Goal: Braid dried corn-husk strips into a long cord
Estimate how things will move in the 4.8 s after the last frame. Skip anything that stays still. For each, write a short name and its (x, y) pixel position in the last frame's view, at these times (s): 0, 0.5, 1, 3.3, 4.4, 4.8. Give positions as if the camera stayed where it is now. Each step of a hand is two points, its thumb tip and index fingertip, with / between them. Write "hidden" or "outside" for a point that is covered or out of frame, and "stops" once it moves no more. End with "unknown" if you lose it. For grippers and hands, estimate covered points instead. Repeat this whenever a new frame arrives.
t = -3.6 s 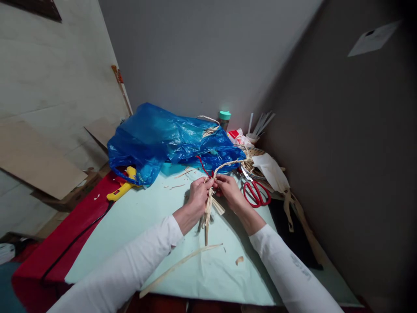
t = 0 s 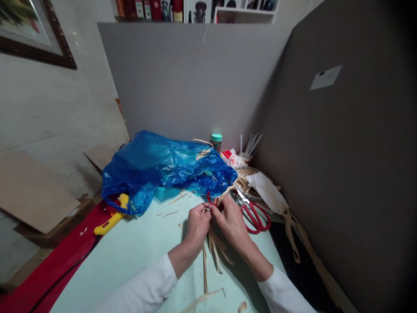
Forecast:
braided corn-husk cord with loose ends: (218, 201) (210, 196) (207, 196) (202, 203) (211, 203) (213, 204)
red twist tie: (210, 199) (210, 204) (220, 206) (211, 210) (218, 207) (220, 208)
long single corn-husk strip: (203, 298) (203, 298) (203, 298) (262, 183) (256, 196) (256, 196)
left hand: (214, 212)/(215, 212) (209, 208)/(210, 211) (215, 202)/(211, 208) (206, 209)/(205, 212) (215, 216)/(215, 209) (216, 216)/(217, 207)
right hand: (213, 203)/(215, 207) (213, 211)/(212, 215) (222, 207)/(219, 214) (272, 196)/(270, 188) (212, 217)/(213, 223) unknown

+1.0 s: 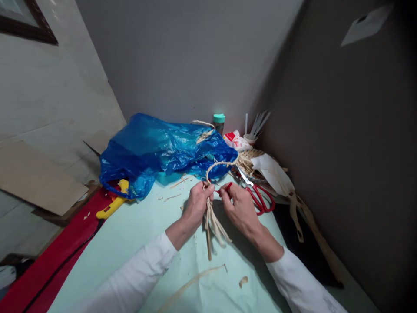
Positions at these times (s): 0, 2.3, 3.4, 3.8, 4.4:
braided corn-husk cord with loose ends: (208, 180) (203, 187) (213, 187) stops
red twist tie: (222, 190) (213, 193) (220, 191) stops
long single corn-husk strip: (192, 281) (268, 164) (261, 179) stops
left hand: (216, 186)/(212, 192) (208, 193)/(207, 195) (217, 199)/(217, 193) stops
right hand: (224, 191)/(221, 198) (280, 178)/(277, 170) (213, 201)/(215, 206) unknown

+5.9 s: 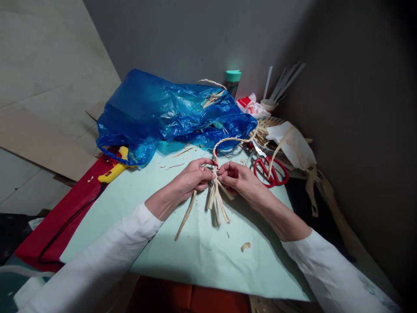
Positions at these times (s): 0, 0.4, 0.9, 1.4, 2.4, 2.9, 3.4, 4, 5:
left hand: (219, 177)/(217, 165) (220, 178)/(216, 164) (214, 180)/(219, 167) (216, 180)/(221, 168) (219, 177)/(218, 172) (219, 177)/(218, 178) (219, 172)/(214, 174) (219, 171)/(213, 174) (220, 173)/(215, 177)
right hand: (217, 177)/(221, 175) (216, 180)/(220, 178) (220, 180)/(217, 179) (220, 181)/(218, 182) (217, 174)/(220, 181) (217, 177)/(221, 188) (226, 174)/(225, 178) (227, 170)/(227, 188) (225, 167)/(222, 169)

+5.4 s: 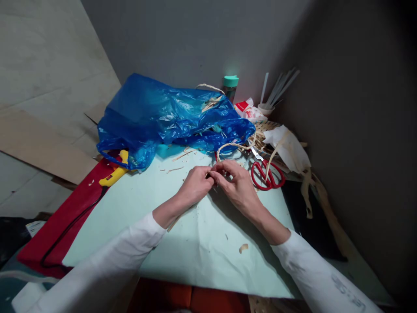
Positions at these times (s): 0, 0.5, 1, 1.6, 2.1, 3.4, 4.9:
red twist tie: (218, 161) (222, 169) (218, 167) stops
left hand: (216, 180)/(217, 185) (218, 177)/(214, 178) (219, 176)/(217, 179) (218, 176)/(217, 178) (218, 178)/(218, 179) (217, 175)/(214, 174) (218, 175)/(218, 184)
right hand: (214, 172)/(213, 175) (265, 144)/(267, 150) (224, 174)/(221, 178) (224, 173)/(218, 170) (225, 176)/(226, 177) (222, 175)/(220, 184) (221, 173)/(224, 184)

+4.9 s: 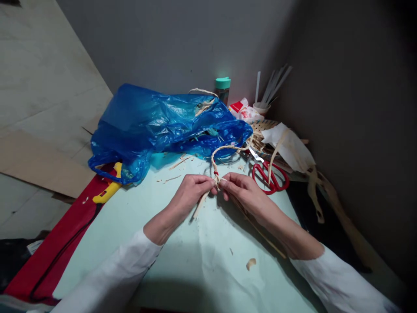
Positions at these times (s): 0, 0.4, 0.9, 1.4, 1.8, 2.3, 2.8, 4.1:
left hand: (216, 183)/(218, 193) (217, 183)/(220, 189) (217, 182)/(221, 186) (214, 186)/(220, 189) (217, 184)/(220, 191) (214, 183)/(215, 192) (218, 177)/(209, 177) (212, 183)/(211, 194)
right hand: (219, 181)/(223, 192) (218, 181)/(221, 189) (217, 183)/(222, 191) (213, 185)/(217, 197) (213, 188)/(216, 200) (216, 179)/(219, 185) (214, 177)/(217, 185) (216, 180)/(221, 189)

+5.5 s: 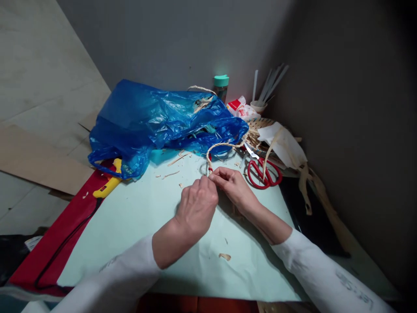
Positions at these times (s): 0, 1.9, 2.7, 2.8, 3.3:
left hand: (205, 189)/(208, 188) (212, 183)/(212, 189) (216, 182)/(217, 184) (217, 182)/(216, 184) (214, 186)/(215, 182)
right hand: (210, 176)/(212, 183) (221, 192)/(217, 189) (222, 178)/(219, 187) (219, 179)/(215, 188) (212, 182)/(215, 193)

